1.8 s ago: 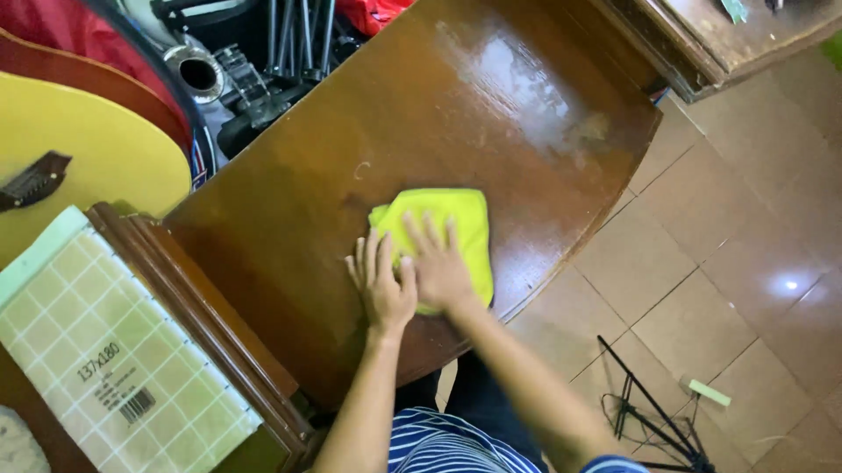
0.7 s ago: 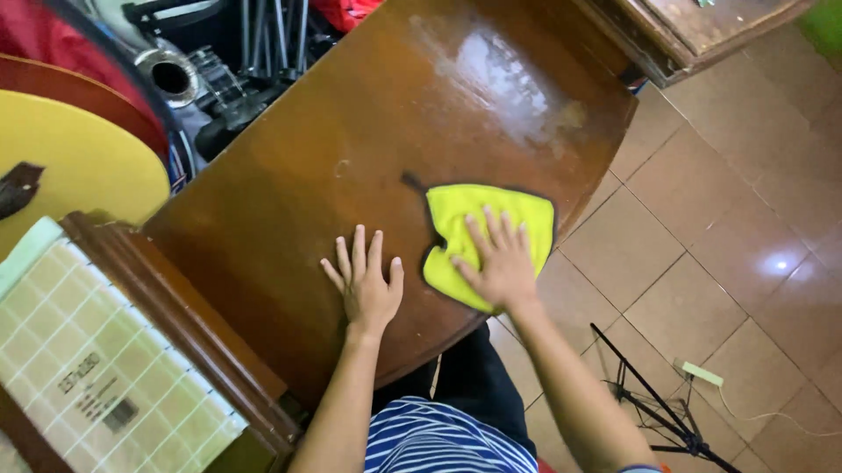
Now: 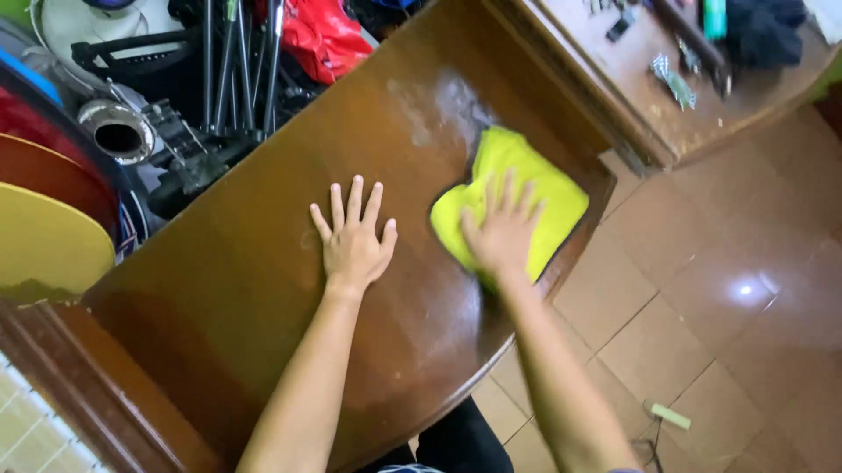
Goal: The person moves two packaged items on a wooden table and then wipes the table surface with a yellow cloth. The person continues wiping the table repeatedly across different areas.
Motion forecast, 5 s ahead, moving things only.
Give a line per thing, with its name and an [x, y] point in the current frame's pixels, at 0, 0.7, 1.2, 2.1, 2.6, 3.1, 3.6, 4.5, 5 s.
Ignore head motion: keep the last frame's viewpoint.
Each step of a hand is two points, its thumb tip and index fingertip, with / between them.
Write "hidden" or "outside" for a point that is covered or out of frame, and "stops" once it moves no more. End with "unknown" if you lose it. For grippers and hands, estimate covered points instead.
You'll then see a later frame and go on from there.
yellow cloth with dark trim: [510, 205] [431, 63] [436, 71] [519, 162] [423, 55] [457, 169] [464, 212] [431, 226] [448, 345]
left hand: [390, 225]/[379, 187] [381, 208]/[361, 173] [377, 208]/[357, 177] [384, 212]/[359, 178] [381, 208]/[356, 175] [378, 209]/[353, 177] [378, 228]/[356, 197] [378, 254]/[362, 226] [381, 365]/[367, 329]
right hand: [463, 215]/[488, 179] [391, 84]/[405, 40] [405, 96]/[406, 53] [468, 174]/[493, 138] [387, 71]/[397, 24] [428, 200]/[433, 156] [424, 253]/[432, 196] [395, 248]/[393, 207] [412, 372]/[416, 327]

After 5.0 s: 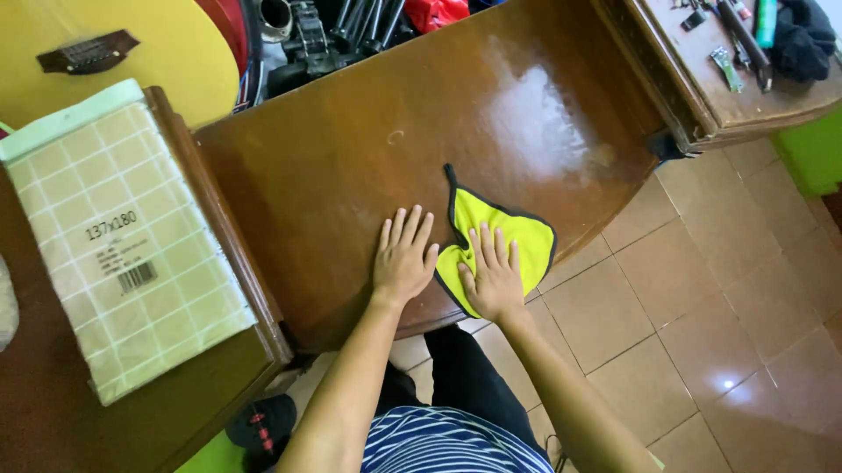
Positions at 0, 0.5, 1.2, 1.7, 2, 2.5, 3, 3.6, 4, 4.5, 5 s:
yellow cloth with dark trim: [495, 247] [455, 156] [421, 119] [432, 265] [414, 248] [339, 128] [367, 225] [347, 263] [285, 173] [394, 281] [410, 286]
left hand: [436, 246]/[431, 215] [389, 195]/[375, 166] [384, 190]/[372, 164] [377, 257]/[365, 228] [340, 255]/[319, 229] [328, 242]/[309, 219] [331, 248]/[310, 228] [309, 302]/[289, 274] [314, 300]/[292, 273] [332, 310]/[310, 277] [335, 306]/[326, 282]
right hand: [458, 263]/[468, 229] [423, 175]/[427, 138] [391, 139]/[392, 104] [398, 289]/[400, 251] [371, 270]/[377, 229] [308, 150]/[302, 119] [344, 254]/[331, 213] [318, 287]/[303, 251] [244, 202]/[238, 165] [370, 299]/[361, 266] [367, 306]/[375, 266]

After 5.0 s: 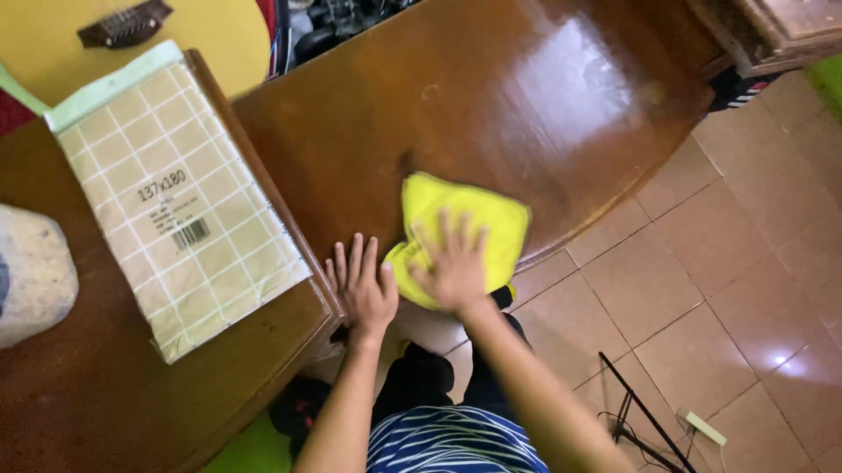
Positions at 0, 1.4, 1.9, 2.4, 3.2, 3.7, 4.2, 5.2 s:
yellow cloth with dark trim: [460, 239] [602, 181] [662, 111] [647, 143] [566, 218] [648, 132] [622, 128] [461, 235]
left hand: [387, 261]/[375, 237] [557, 184]/[560, 149] [567, 161]/[569, 127] [568, 160]/[567, 129] [539, 199]/[546, 172] [539, 195]/[532, 155] [540, 183]/[530, 147] [388, 287]/[363, 258]
right hand: [417, 263]/[422, 221] [594, 178]/[619, 161] [676, 92]/[703, 83] [641, 144]/[674, 128] [546, 212]/[587, 200] [633, 118]/[663, 102] [573, 131]/[587, 101] [434, 249]/[431, 215]

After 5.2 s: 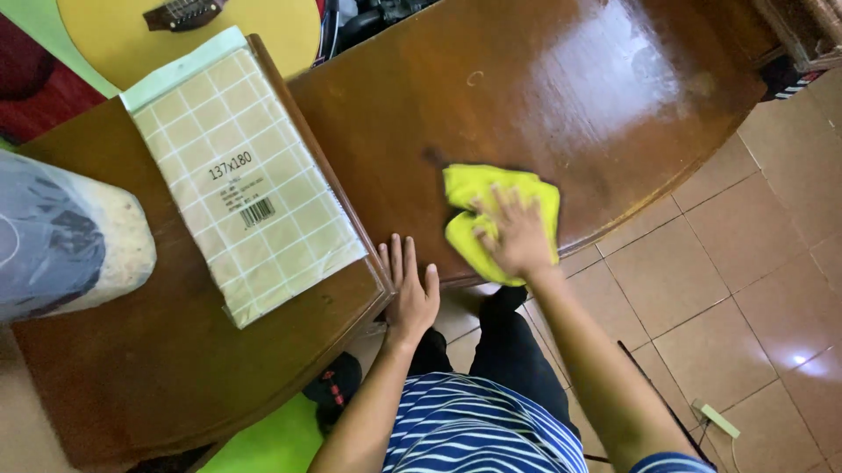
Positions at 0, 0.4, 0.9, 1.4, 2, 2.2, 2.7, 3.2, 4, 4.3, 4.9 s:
yellow cloth with dark trim: [503, 221] [485, 212] [542, 182] [413, 165] [447, 192] [459, 208] [389, 204] [342, 137] [339, 127] [349, 155] [361, 153]
left hand: [431, 267]/[409, 238] [429, 264]/[411, 238] [431, 228]/[412, 205] [417, 217]/[391, 198] [467, 230]/[455, 212] [412, 226]/[394, 206] [370, 220]/[340, 196] [364, 219]/[340, 201] stops
right hand: [476, 233]/[473, 200] [441, 222]/[446, 190] [511, 184]/[524, 151] [380, 195]/[362, 169] [435, 236]/[403, 202] [448, 250]/[415, 220] [368, 212]/[349, 195] [329, 122]/[312, 134] [327, 120]/[310, 123] [328, 135]/[307, 146] [338, 168]/[323, 164]

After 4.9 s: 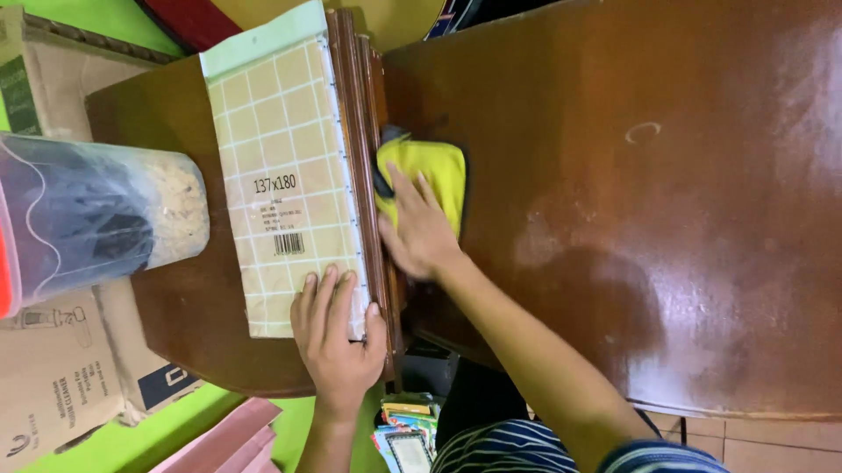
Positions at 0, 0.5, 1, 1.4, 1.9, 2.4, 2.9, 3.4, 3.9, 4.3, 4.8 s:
yellow cloth with dark trim: [424, 191] [541, 174] [581, 197] [841, 171] [658, 173] [609, 311] [634, 92] [528, 40] [576, 67] [662, 159] [677, 330]
left hand: [370, 303]/[351, 277] [375, 314]/[358, 291] [517, 249]/[514, 215] [553, 190]/[557, 145] [553, 185]/[551, 139] [517, 165]/[521, 120] [500, 135]/[502, 93] [502, 130]/[496, 91] [503, 133]/[496, 90] [519, 141]/[492, 88] [575, 158]/[606, 117]
right hand: [379, 216]/[381, 182] [492, 195]/[513, 146] [522, 237]/[541, 178] [741, 172]/[828, 117] [573, 180]/[608, 135] [547, 275]/[592, 248] [566, 99]/[583, 47] [494, 59]/[472, 26] [539, 95]/[546, 56] [594, 172]/[643, 132] [636, 303]/[709, 297]

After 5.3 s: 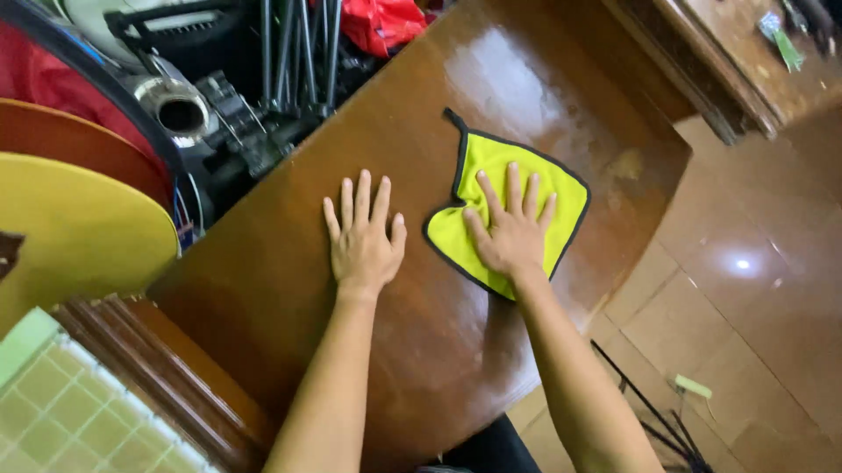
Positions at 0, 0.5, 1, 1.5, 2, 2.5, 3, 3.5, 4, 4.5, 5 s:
yellow cloth with dark trim: [508, 210] [410, 154] [397, 130] [516, 100] [539, 260] [606, 142] [513, 18] [618, 136] [539, 270] [570, 265] [557, 260]
left hand: [396, 220]/[385, 181] [387, 208]/[350, 171] [386, 206]/[349, 175] [387, 204]/[349, 168] [406, 214]/[391, 180] [469, 163]/[447, 125] [469, 160]/[447, 118] [474, 170]/[454, 130] [489, 225]/[481, 183] [491, 290]/[485, 249] [491, 287]/[485, 244]
right hand: [465, 210]/[479, 174] [385, 175]/[363, 142] [366, 157]/[350, 118] [476, 111]/[496, 73] [501, 272]/[522, 230] [575, 137]/[598, 108] [481, 17]/outside [588, 121]/[623, 95] [503, 279]/[536, 243] [539, 268]/[577, 235] [511, 272]/[540, 235]

